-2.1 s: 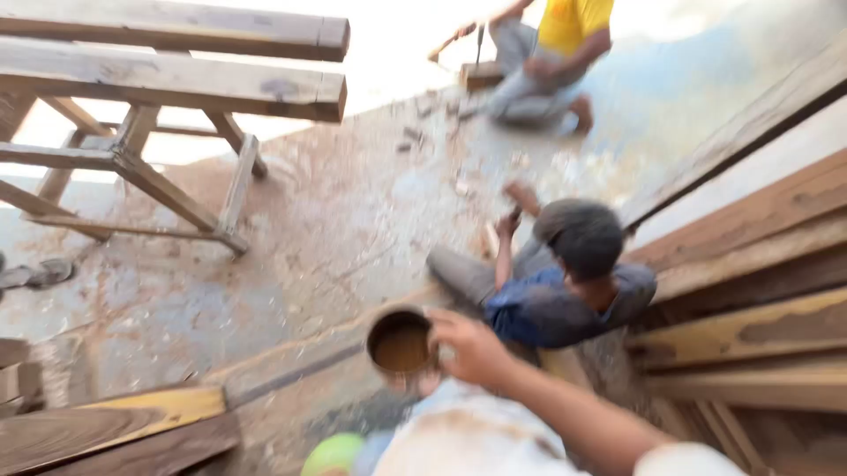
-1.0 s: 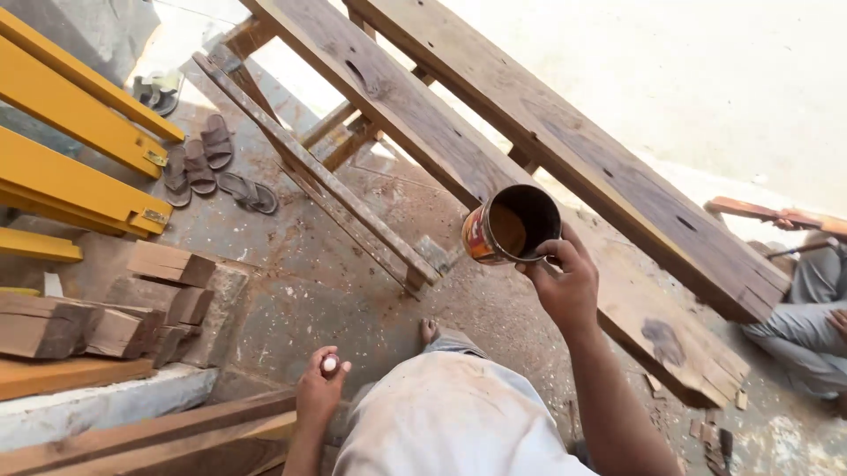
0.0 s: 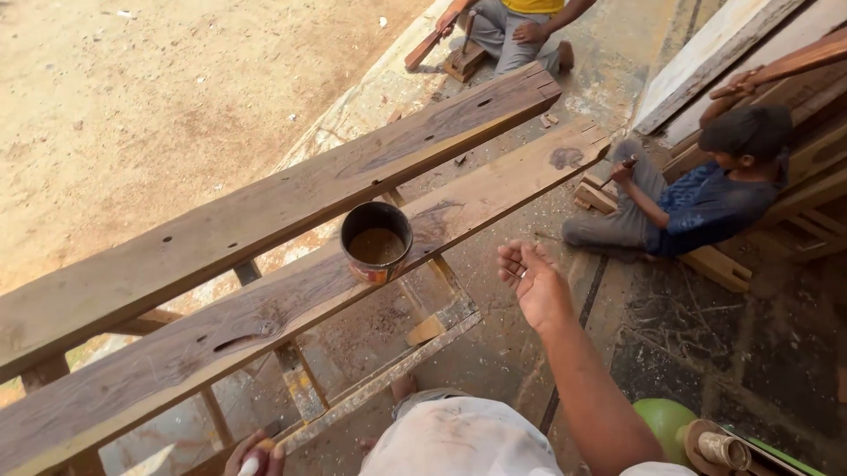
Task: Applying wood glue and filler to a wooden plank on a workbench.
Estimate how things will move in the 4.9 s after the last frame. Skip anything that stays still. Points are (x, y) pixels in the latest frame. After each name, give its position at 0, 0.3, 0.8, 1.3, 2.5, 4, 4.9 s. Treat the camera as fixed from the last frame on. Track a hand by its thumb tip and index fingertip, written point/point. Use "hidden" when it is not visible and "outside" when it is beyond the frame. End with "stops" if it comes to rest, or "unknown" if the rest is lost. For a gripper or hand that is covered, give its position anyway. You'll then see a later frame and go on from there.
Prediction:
red and yellow open can of sawdust filler: (376, 242) (376, 242) (376, 242) (374, 238) (367, 240) (396, 226) (401, 224)
small glue bottle with white nozzle: (253, 463) (352, 380) (480, 280) (485, 278) (418, 234) (439, 205) (503, 252)
left hand: (291, 462)/(279, 446) (374, 383)/(348, 345) (358, 239)/(318, 221) (343, 259)/(331, 234) (385, 268)/(385, 264) (405, 236)/(404, 235) (155, 289)/(178, 301)
right hand: (536, 244)/(518, 245) (378, 400)/(364, 359) (462, 298)/(466, 283) (467, 294)/(474, 279) (400, 248)/(417, 232) (421, 225)/(438, 212) (478, 254)/(497, 246)

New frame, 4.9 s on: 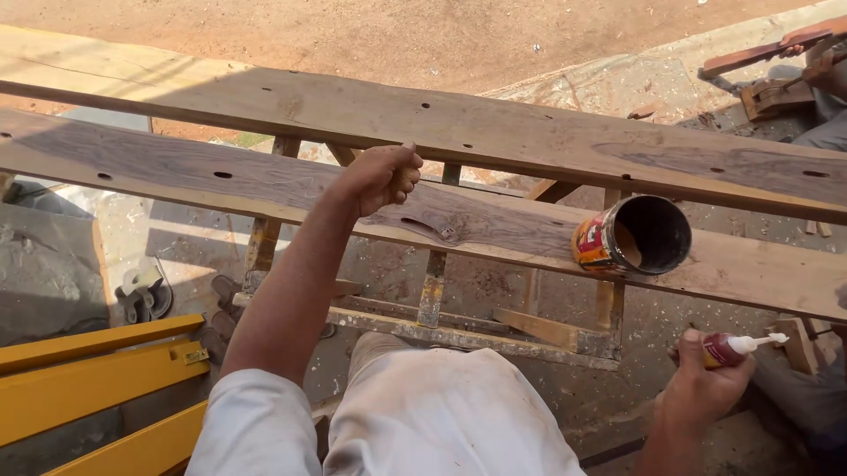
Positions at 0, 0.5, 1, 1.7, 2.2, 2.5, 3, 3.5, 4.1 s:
small glue bottle with white nozzle: (725, 349) (565, 373) (581, 386) (588, 369) (568, 342) (562, 327) (531, 322) (521, 316) (548, 360)
left hand: (415, 149)/(421, 169) (409, 171)/(420, 193) (426, 173)/(434, 200) (411, 164)/(419, 191) (276, 154)/(289, 171) (184, 151)/(211, 156) (161, 136)/(196, 151) (206, 142)/(203, 122) (411, 264)/(388, 214)
right hand: (694, 329)/(722, 338) (535, 357)/(556, 360) (551, 369)/(573, 373) (558, 353)/(579, 355) (540, 335)/(555, 336) (536, 320)/(551, 327) (505, 316)/(520, 323) (494, 312)/(514, 310) (517, 352)/(536, 352)

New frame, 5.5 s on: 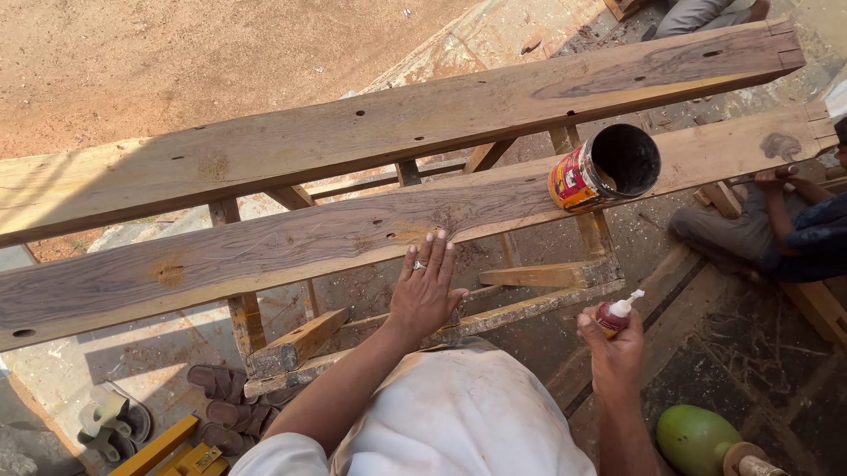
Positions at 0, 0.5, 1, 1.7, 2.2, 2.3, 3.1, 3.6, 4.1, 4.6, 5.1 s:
small glue bottle with white nozzle: (614, 316) (611, 316) (600, 308) (602, 303) (599, 304) (598, 304) (583, 302) (532, 299) (508, 329) (482, 291) (458, 293)
left hand: (466, 288)/(442, 242) (416, 285)/(400, 235) (407, 272)/(391, 228) (411, 277)/(385, 232) (411, 259)/(369, 217) (427, 255)/(385, 213) (459, 296)/(441, 244) (498, 276)/(490, 256) (497, 308)/(492, 300) (458, 264)/(449, 270) (434, 289)/(435, 281)
right hand: (583, 317)/(598, 309) (582, 316)/(599, 310) (570, 310)/(586, 301) (573, 306)/(587, 300) (571, 306)/(587, 300) (570, 306)/(584, 298) (557, 307)/(569, 301) (517, 315)/(519, 292) (521, 342)/(494, 326) (468, 307)/(487, 279) unknown

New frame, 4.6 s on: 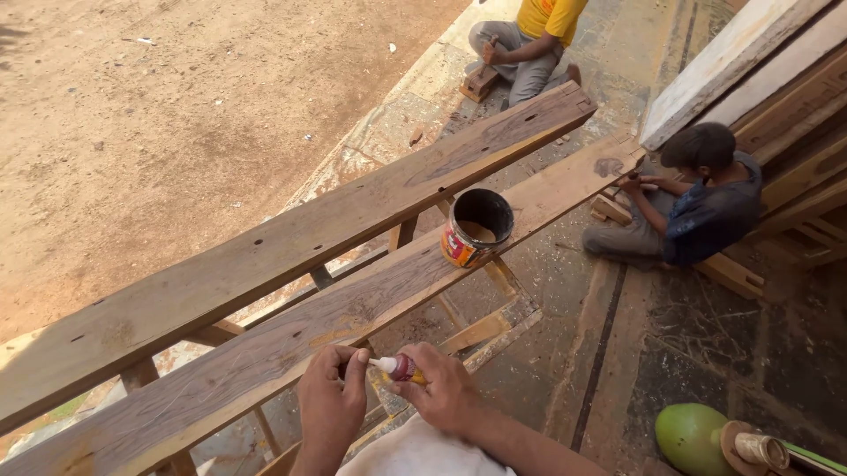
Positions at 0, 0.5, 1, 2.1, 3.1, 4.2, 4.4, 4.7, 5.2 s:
small glue bottle with white nozzle: (401, 368) (383, 378) (366, 387) (394, 359) (357, 328) (340, 332) stops
left hand: (367, 351)/(363, 359) (350, 383)/(351, 374) (319, 378)/(320, 390) unknown

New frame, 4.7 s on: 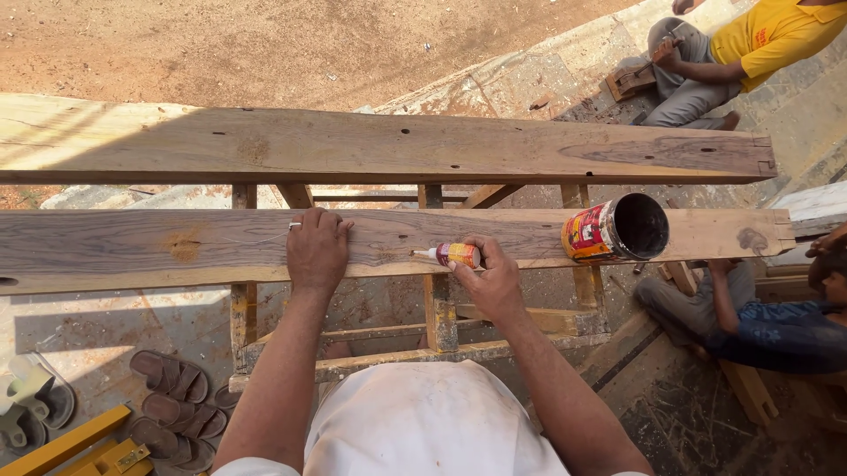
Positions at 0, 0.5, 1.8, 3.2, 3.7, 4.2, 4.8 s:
small glue bottle with white nozzle: (455, 254) (456, 255) (457, 256) (471, 257) (470, 255) (476, 259) (478, 259)
right hand: (454, 263)/(465, 243) (453, 265)/(466, 245) (456, 266)/(468, 244) (469, 270)/(483, 248) (468, 268)/(481, 246) (475, 270)/(490, 250) (475, 272)/(491, 251)

